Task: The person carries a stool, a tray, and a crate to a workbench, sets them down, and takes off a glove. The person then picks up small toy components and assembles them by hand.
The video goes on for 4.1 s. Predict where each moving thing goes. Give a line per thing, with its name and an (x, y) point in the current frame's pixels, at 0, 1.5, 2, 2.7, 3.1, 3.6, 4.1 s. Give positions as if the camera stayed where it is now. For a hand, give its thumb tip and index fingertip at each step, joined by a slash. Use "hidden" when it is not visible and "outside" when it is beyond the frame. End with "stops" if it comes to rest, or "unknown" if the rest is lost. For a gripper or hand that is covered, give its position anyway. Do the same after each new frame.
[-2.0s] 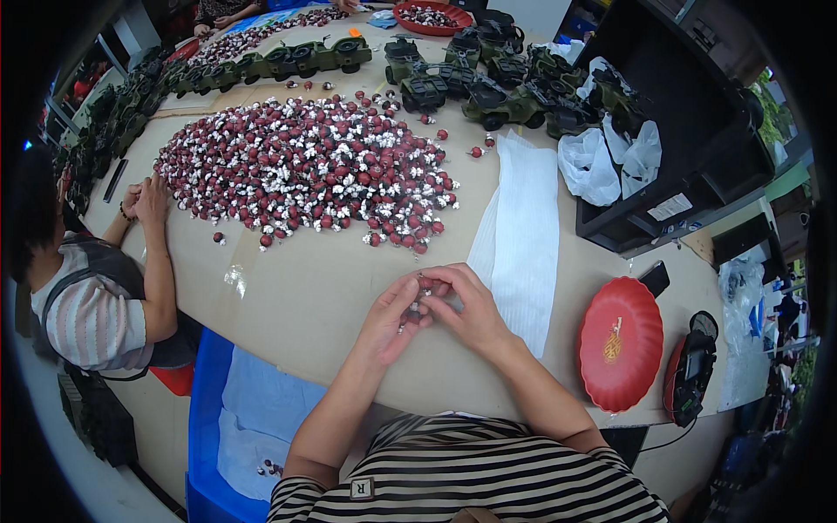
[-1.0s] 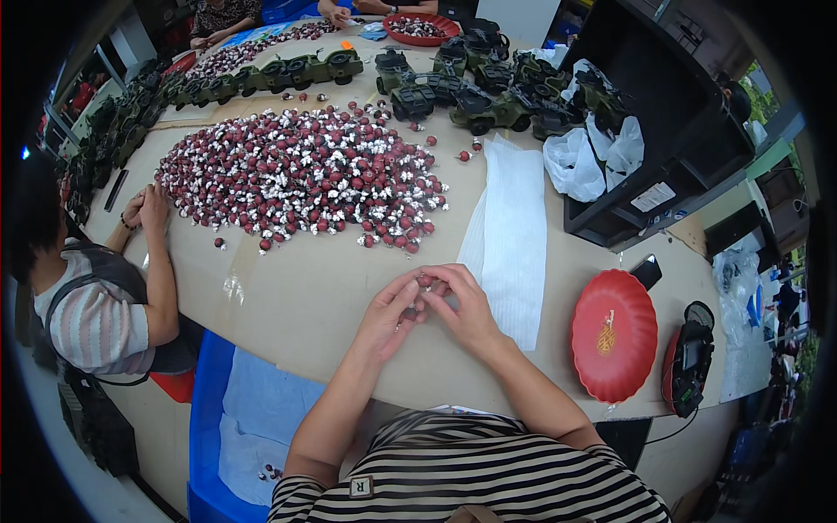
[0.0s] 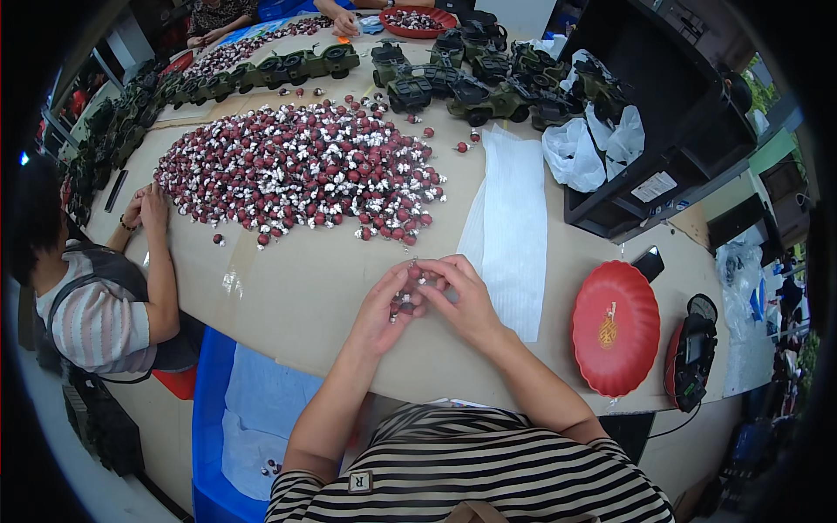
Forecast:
left hand: (400, 271)/(417, 265) (406, 274)/(418, 259) (407, 276)/(418, 258) (409, 279)/(415, 256) (406, 276)/(413, 255) (377, 262)/(412, 253) (351, 260)/(400, 242)
right hand: (425, 290)/(420, 262) (444, 244)/(434, 234) (430, 279)/(421, 263) (431, 284)/(420, 264) (425, 287)/(419, 263) (430, 278)/(427, 255) (432, 282)/(429, 257)

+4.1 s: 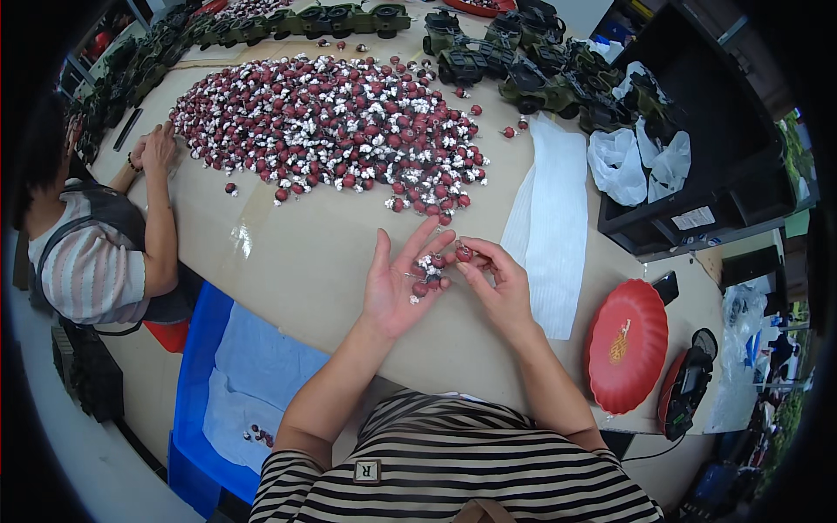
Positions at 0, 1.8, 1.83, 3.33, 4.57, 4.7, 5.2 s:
handful of small red and white figurines: (428, 275) (401, 271) (398, 271) (401, 278) (457, 301) (456, 309) (479, 311)
small red and white figurine: (464, 254) (484, 245) stops
left hand: (379, 230)/(434, 219) (363, 235)/(403, 226) (361, 234)/(398, 226) (390, 240)/(410, 247) (480, 300)/(473, 284) (478, 309)/(466, 290) (500, 315)/(489, 296)
right hand: (462, 268)/(464, 241) (423, 305)/(426, 277) (434, 296)/(437, 269) (522, 251)/(524, 235) (743, 257)/(741, 248) (746, 234)/(747, 230) (741, 223)/(746, 222)

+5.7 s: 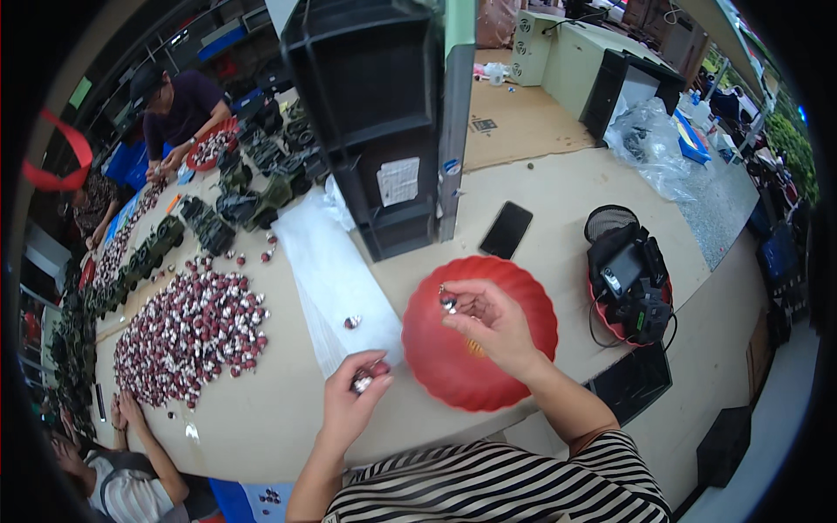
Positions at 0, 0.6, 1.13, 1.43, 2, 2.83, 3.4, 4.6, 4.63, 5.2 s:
handful of small red and white figurines: (368, 377) (382, 398) (378, 399) (377, 399) (374, 400) (373, 400) (332, 429) (295, 447) (294, 446) (298, 435)
small red and white figurine: (352, 323) (352, 323) (352, 323) (352, 323) (352, 323) (352, 323) (352, 323) hidden hidden (367, 371)
small red and white figurine: (449, 302) (408, 394) (398, 389) (396, 386) (395, 386) (391, 387) (334, 393) hidden hidden hidden
left hand: (386, 378)/(377, 355) (402, 390)/(406, 376) (400, 392)/(401, 375) (399, 392)/(400, 374) (394, 390)/(398, 375) (393, 390)/(396, 372) (339, 410)/(344, 390) (285, 432)/(291, 416) (285, 432)/(291, 416) (292, 420)/(295, 401)
right hand: (451, 321)/(449, 288) (417, 398)/(409, 371) (415, 396)/(405, 371) (415, 391)/(404, 367) (412, 392)/(401, 370) (411, 390)/(399, 370) (358, 389)/(346, 375) (319, 348)/(306, 332) (331, 338)/(318, 322) (315, 397)/(306, 378)

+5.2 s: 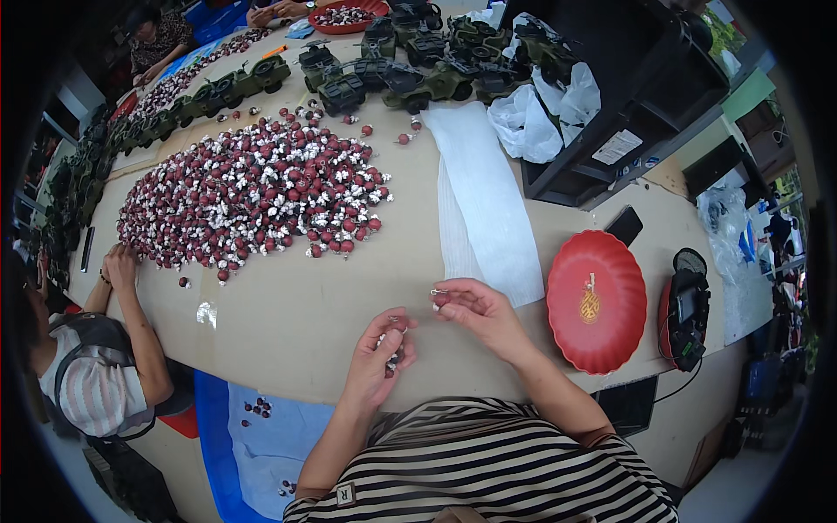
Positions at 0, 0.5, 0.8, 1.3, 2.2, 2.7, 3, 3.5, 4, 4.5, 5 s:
handful of small red and white figurines: (394, 350) (402, 348) (403, 349) (405, 345) (476, 340) (494, 326) (499, 321) (496, 322) (494, 325) (509, 338) (520, 338)
small red and white figurine: (441, 301) (433, 313) (433, 315) (436, 311) (712, 220) hidden hidden hidden hidden hidden hidden
small red and white figurine: hidden hidden hidden hidden hidden (729, 129) (729, 129) (729, 129) (726, 135) (736, 200) (567, 330)
left hand: (395, 331)/(402, 309) (406, 325)/(415, 304) (407, 326)/(416, 305) (409, 324)/(416, 303) (480, 319)/(480, 303) (495, 322)/(493, 310) (499, 320)/(498, 315) (495, 317)/(496, 317) (492, 317)/(493, 313) (507, 319)/(509, 312) (541, 346)/(546, 320)
right hand: (446, 310)/(437, 286) (440, 325)/(429, 300) (439, 327)/(430, 303) (442, 326)/(432, 302) (711, 228)/(712, 212) (700, 150)/(701, 148) (690, 135)/(692, 135) (688, 131)/(686, 133) (677, 121)/(668, 119) (675, 210)/(661, 201) (563, 339)/(546, 337)

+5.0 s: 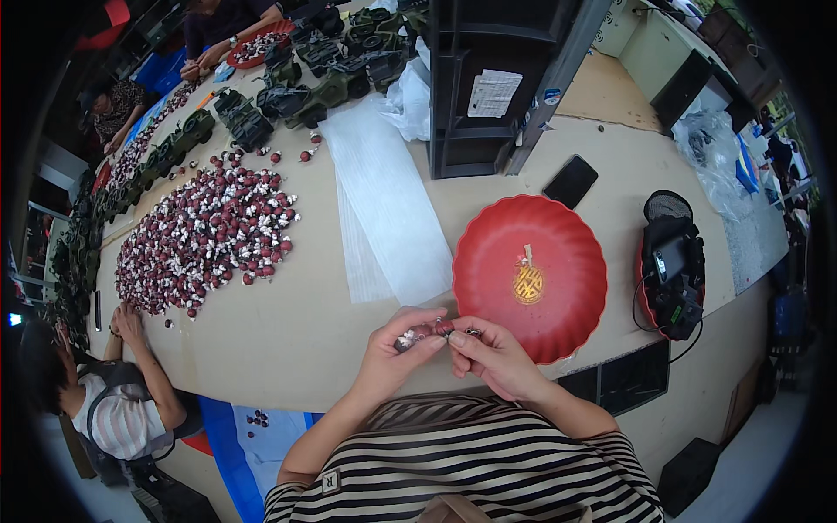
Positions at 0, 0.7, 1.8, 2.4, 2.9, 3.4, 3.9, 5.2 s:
handful of small red and white figurines: (411, 337) (394, 351) (382, 359) (382, 358) (357, 358) (351, 345) (350, 346) (334, 342)
small red and white figurine: hidden hidden hidden hidden hidden (534, 298) (548, 282) (531, 277)
small red and white figurine: (445, 328) (422, 343) (407, 352) (407, 350) (465, 326) (523, 276) (525, 279) (514, 275)
left hand: (438, 343)/(443, 314) (419, 351)/(428, 327) (405, 358)/(410, 330) (405, 357)/(409, 329) (341, 328)/(366, 312) (331, 324)/(351, 296) (330, 326)/(349, 305) (295, 328)/(329, 301)
right hand: (458, 335)/(441, 334) (438, 344)/(423, 339) (424, 348)/(406, 348) (422, 348)/(405, 346) (481, 321)/(461, 314) (548, 271)/(534, 269) (535, 280)/(540, 275) (353, 369)/(344, 344)

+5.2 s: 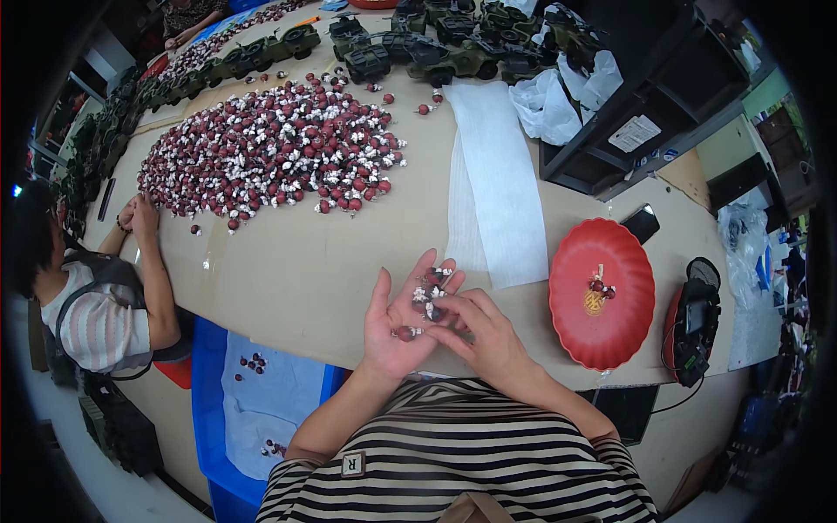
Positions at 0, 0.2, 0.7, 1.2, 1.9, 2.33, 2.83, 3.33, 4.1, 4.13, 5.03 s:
handful of small red and white figurines: (424, 298) (413, 304) (411, 315) (412, 313) (417, 313) (414, 315) (413, 314) (416, 316) (415, 316) (415, 316) (371, 313)
small red and white figurine: (435, 311) (444, 306) (444, 303) (437, 297) (441, 298) (439, 300) (444, 303) (449, 309) (447, 313) (446, 313) (299, 222)
left hand: (384, 271)/(432, 254) (383, 274)/(422, 262) (434, 313)/(440, 295) (423, 300)/(434, 289) (426, 299)/(440, 290) (424, 302)/(437, 292) (431, 309)/(440, 293) (435, 313)/(446, 292) (432, 311)/(442, 300) (431, 310)/(441, 299) (340, 295)/(373, 277)
right hand: (440, 331)/(443, 301) (447, 319)/(444, 295) (459, 303)/(446, 297) (452, 307)/(441, 299) (449, 312)/(441, 305) (448, 314)/(440, 307) (453, 313)/(440, 305) (459, 315)/(439, 318) (457, 318)/(439, 325) (456, 317)/(439, 324) (315, 237)/(307, 221)

